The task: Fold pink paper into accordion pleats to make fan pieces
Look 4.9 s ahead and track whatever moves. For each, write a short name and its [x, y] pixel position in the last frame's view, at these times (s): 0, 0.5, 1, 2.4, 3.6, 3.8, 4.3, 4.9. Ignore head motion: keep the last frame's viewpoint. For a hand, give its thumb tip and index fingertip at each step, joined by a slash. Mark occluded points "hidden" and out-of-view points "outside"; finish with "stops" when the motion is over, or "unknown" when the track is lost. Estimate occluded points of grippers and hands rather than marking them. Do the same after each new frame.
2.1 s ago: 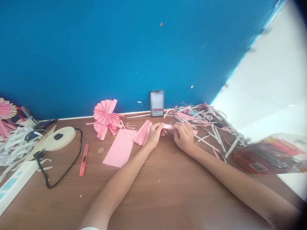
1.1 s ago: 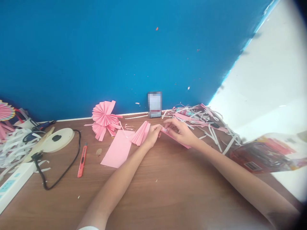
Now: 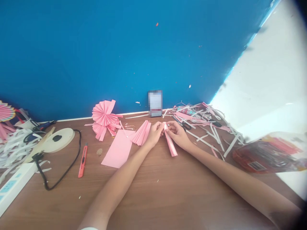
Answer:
pleated pink paper: [170, 142] [167, 147] [162, 147] [170, 148] [170, 148] [171, 146] [169, 139] [161, 130]
left hand: [164, 124]/[165, 129] [165, 126]/[162, 132] [165, 127]/[162, 133] [167, 127]/[166, 134] [168, 127]/[166, 133] [167, 127]/[166, 132] [161, 123]/[161, 129] [149, 120]/[152, 125]
right hand: [167, 131]/[166, 125] [169, 130]/[168, 126] [168, 132]/[166, 128] [170, 130]/[167, 126] [170, 130]/[167, 125] [170, 130]/[166, 126] [172, 130]/[166, 129] [204, 113]/[205, 113]

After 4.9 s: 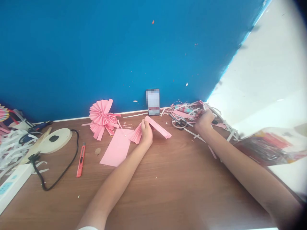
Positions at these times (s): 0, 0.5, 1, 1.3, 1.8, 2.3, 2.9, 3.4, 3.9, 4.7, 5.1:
pleated pink paper: [158, 127] [165, 134] [167, 131] [166, 133] [169, 127] [159, 128] stops
pleated pink paper: [137, 134] [137, 134] [143, 135] [140, 136] [152, 128] [152, 130] [163, 136] [162, 132] [170, 138] [178, 127] [178, 126]
left hand: [147, 119]/[150, 123] [156, 119]/[158, 125] [149, 122]/[142, 120] [146, 125]/[143, 126] [152, 117]/[153, 119] [155, 120]/[154, 122] [167, 123]/[169, 124] [164, 120]/[166, 116] [176, 132]/[174, 133] [180, 134]/[183, 139] [179, 134]/[178, 130]
right hand: [201, 110]/[201, 110] [165, 124]/[164, 124] [165, 127]/[165, 119] [164, 130]/[165, 119] [170, 123]/[169, 122] [170, 127]/[166, 124] [174, 127]/[170, 121] [173, 127]/[170, 123] [173, 123]/[173, 115] [181, 113]/[182, 110] [185, 112]/[185, 110]

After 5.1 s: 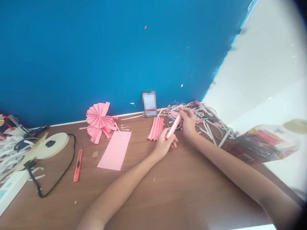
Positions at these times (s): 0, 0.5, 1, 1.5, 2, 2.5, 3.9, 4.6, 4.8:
pleated pink paper: [174, 126] [160, 123] [176, 140] [170, 138] [169, 140] [170, 141] [171, 144] stops
left hand: [176, 134]/[175, 130] [150, 117]/[149, 110] [169, 131]/[167, 128] [164, 126]/[164, 123] [163, 127]/[161, 124] [161, 126]/[162, 124] stops
right hand: [181, 112]/[182, 111] [172, 121]/[175, 129] [170, 121]/[166, 124] [165, 126]/[160, 126] [165, 129]/[162, 126] stops

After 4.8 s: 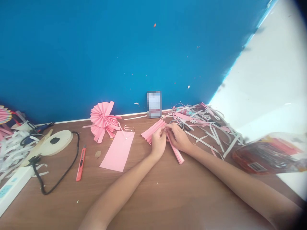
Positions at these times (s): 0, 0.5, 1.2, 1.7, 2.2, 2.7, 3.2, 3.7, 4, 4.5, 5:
pleated pink paper: [175, 148] [172, 148] [172, 148] [172, 149] [171, 146] [172, 147] [172, 149] [171, 146] [171, 146] [173, 149] [170, 145]

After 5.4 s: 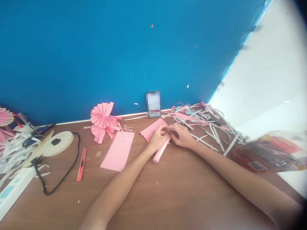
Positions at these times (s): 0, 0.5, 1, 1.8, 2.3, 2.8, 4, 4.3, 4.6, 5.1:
pleated pink paper: [162, 148] [156, 145] stops
right hand: [172, 133]/[166, 129] [169, 135]/[162, 129] stops

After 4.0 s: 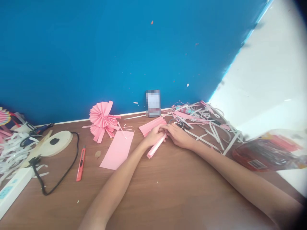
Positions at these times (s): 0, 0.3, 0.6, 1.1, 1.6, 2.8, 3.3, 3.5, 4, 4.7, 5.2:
pleated pink paper: [157, 146] [157, 146] [157, 146] [157, 145] [159, 145] [157, 145] [157, 144] [157, 143] [158, 143] [159, 139] [162, 141]
thin white tape backing strip: hidden hidden hidden hidden hidden hidden hidden hidden hidden [169, 135] [197, 122]
left hand: [167, 133]/[168, 130] [167, 133]/[168, 131] [166, 132]/[168, 130] [167, 133]/[169, 129] [166, 133]/[168, 127] [166, 133]/[169, 127] [166, 132]/[168, 127] [166, 131]/[167, 127] [166, 130]/[166, 126] [164, 127]/[164, 124] [165, 128]/[164, 123]
right hand: [169, 134]/[160, 128] [169, 134]/[160, 129] [169, 134]/[161, 129] [169, 134]/[160, 129] [169, 133]/[161, 125] [169, 133]/[163, 122] [171, 134]/[163, 131] [170, 133]/[163, 129] [168, 131]/[166, 131] [178, 132]/[178, 134] [199, 110]/[200, 112]

